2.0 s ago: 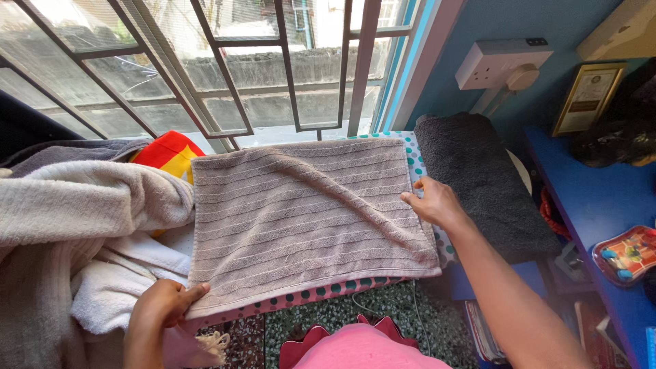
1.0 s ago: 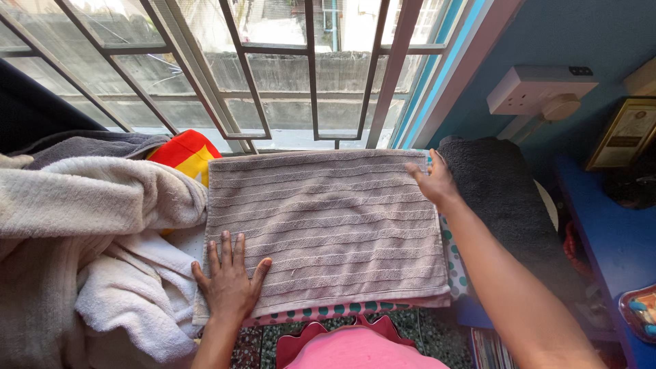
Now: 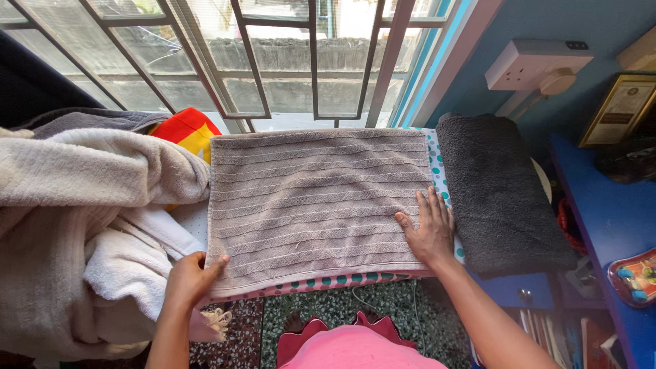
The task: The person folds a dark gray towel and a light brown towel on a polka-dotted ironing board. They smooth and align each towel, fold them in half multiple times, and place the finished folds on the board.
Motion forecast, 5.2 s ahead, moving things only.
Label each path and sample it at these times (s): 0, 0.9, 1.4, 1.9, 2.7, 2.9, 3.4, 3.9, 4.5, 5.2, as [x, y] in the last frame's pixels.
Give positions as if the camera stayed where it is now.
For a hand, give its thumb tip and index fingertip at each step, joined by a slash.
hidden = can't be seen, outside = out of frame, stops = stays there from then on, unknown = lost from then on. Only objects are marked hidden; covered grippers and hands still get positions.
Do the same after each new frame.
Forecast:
light brown striped towel: [322, 207] [324, 206] [320, 204] [321, 202] [320, 202] [322, 196] [315, 115] [318, 204] [318, 219] [316, 217]
left hand: [227, 258]/[213, 260] [212, 273]/[215, 271] [209, 264]/[210, 272] [216, 255]/[208, 280] [214, 258]/[210, 266] [210, 247]/[205, 256] [116, 125]/[118, 129] [211, 275]/[202, 272] [212, 289]/[195, 286] [264, 206]/[235, 191]
right hand: [398, 215]/[421, 191] [417, 230]/[437, 206] [440, 247]/[450, 255] [433, 260]/[448, 260] [429, 245]/[435, 244] [443, 221]/[447, 230] [514, 78]/[512, 81] [444, 255]/[455, 252] [438, 269]/[453, 252] [395, 189]/[414, 174]

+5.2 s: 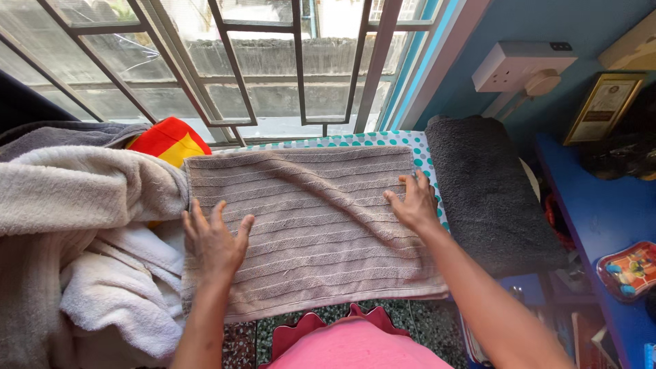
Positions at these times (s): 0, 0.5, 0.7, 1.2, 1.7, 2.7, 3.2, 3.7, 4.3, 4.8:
left hand: [253, 219]/[222, 205] [211, 177]/[198, 184] [212, 180]/[198, 187] [232, 195]/[190, 175] [325, 252]/[312, 221] [303, 273]/[276, 236] [249, 265]/[221, 237] [255, 314]/[265, 260] [245, 304]/[263, 265] [207, 304]/[219, 283]
right hand: [385, 195]/[403, 179] [396, 157]/[397, 158] [401, 149]/[400, 148] [387, 165]/[410, 143] [330, 252]/[333, 221] [342, 280]/[355, 237] [399, 251]/[420, 215] [396, 292]/[390, 239] [427, 277]/[388, 239] [431, 260]/[419, 246]

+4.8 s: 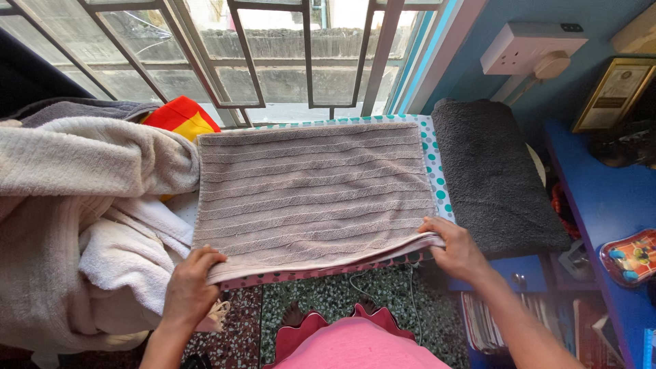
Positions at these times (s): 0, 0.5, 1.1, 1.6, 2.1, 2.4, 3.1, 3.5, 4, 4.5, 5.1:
light brown striped towel: [314, 199] [314, 190] [314, 189] [314, 190] [317, 186] [315, 191] [316, 170] [317, 162] [318, 189] [323, 210] [320, 203]
left hand: [213, 278]/[224, 259] [199, 245]/[195, 246] [202, 229]/[188, 248] [224, 237]/[214, 220] [204, 221]/[200, 220] [216, 219]/[212, 216] [184, 169]/[180, 165] [159, 179]/[151, 172] [195, 246]/[193, 238] [203, 245]/[199, 241] [213, 212]/[208, 209]
right hand: [432, 242]/[421, 228] [439, 215]/[431, 203] [444, 196]/[436, 190] [434, 200]/[425, 198] [435, 196]/[426, 199] [431, 194]/[423, 196] [457, 147]/[452, 148] [480, 145]/[473, 142] [460, 201]/[451, 199] [453, 203]/[447, 204] [436, 179]/[441, 181]

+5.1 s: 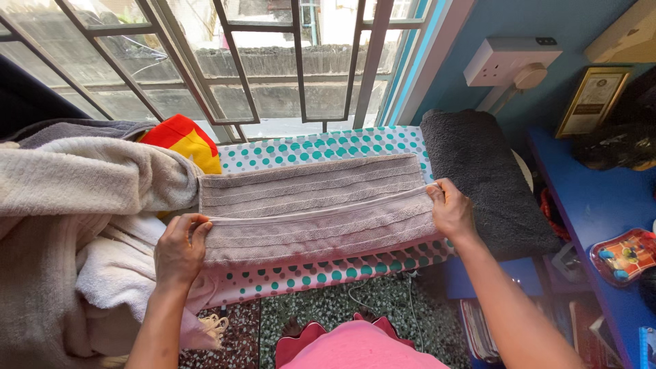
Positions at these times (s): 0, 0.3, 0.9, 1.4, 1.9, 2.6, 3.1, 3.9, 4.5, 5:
left hand: [209, 224]/[204, 221] [213, 222]/[209, 219] [214, 211]/[209, 210] [214, 211]/[205, 210] [213, 213]/[202, 213] [310, 219]/[287, 195] [304, 224]/[281, 196] [265, 221]/[233, 200] stops
right hand: [428, 186]/[433, 188] [418, 184]/[423, 187] [418, 180]/[422, 183] [418, 180]/[420, 182] [413, 179]/[421, 179] [350, 202]/[371, 171] [344, 224]/[358, 190] [469, 285]/[431, 263] [424, 280]/[417, 254] [318, 288]/[303, 252]

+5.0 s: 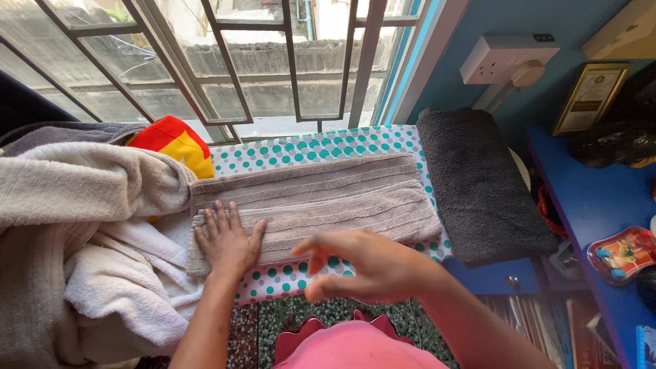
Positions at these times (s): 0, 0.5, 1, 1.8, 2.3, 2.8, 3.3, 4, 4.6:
left hand: [262, 222]/[231, 202] [303, 231]/[284, 203] [239, 220]/[221, 204] [215, 223]/[200, 222] [213, 224]/[195, 198] [213, 216]/[214, 167] [182, 230]/[191, 212] [187, 236]/[194, 222] [229, 221]/[215, 201]
right hand: [315, 295]/[300, 258] [312, 253]/[315, 216] [384, 201]/[410, 173] [397, 195]/[415, 175] [397, 185]/[405, 154] [404, 179]/[392, 160] [423, 184]/[414, 173] [423, 188]/[414, 180] [398, 190]/[399, 172]

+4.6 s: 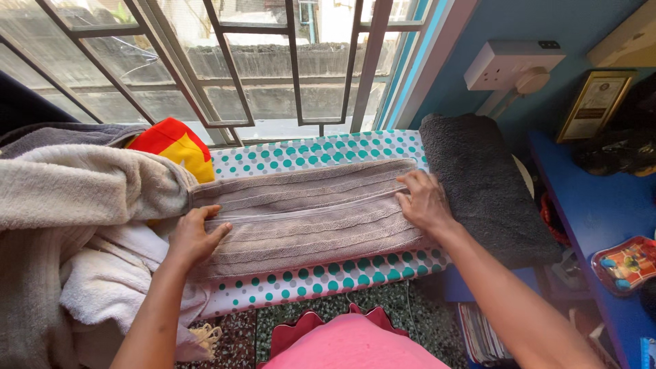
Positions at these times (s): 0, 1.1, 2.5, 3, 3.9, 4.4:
light brown striped towel: [311, 219] [311, 217] [305, 208] [303, 204] [305, 204] [305, 209]
left hand: [228, 225]/[214, 206] [198, 226]/[193, 224] [204, 192]/[192, 190] [284, 214]/[272, 200] [291, 213]/[273, 189] [251, 214]/[227, 193]
right hand: [398, 196]/[400, 178] [416, 193]/[416, 186] [403, 166]/[417, 154] [349, 198]/[362, 174] [320, 218]/[335, 183] [375, 192]/[399, 165]

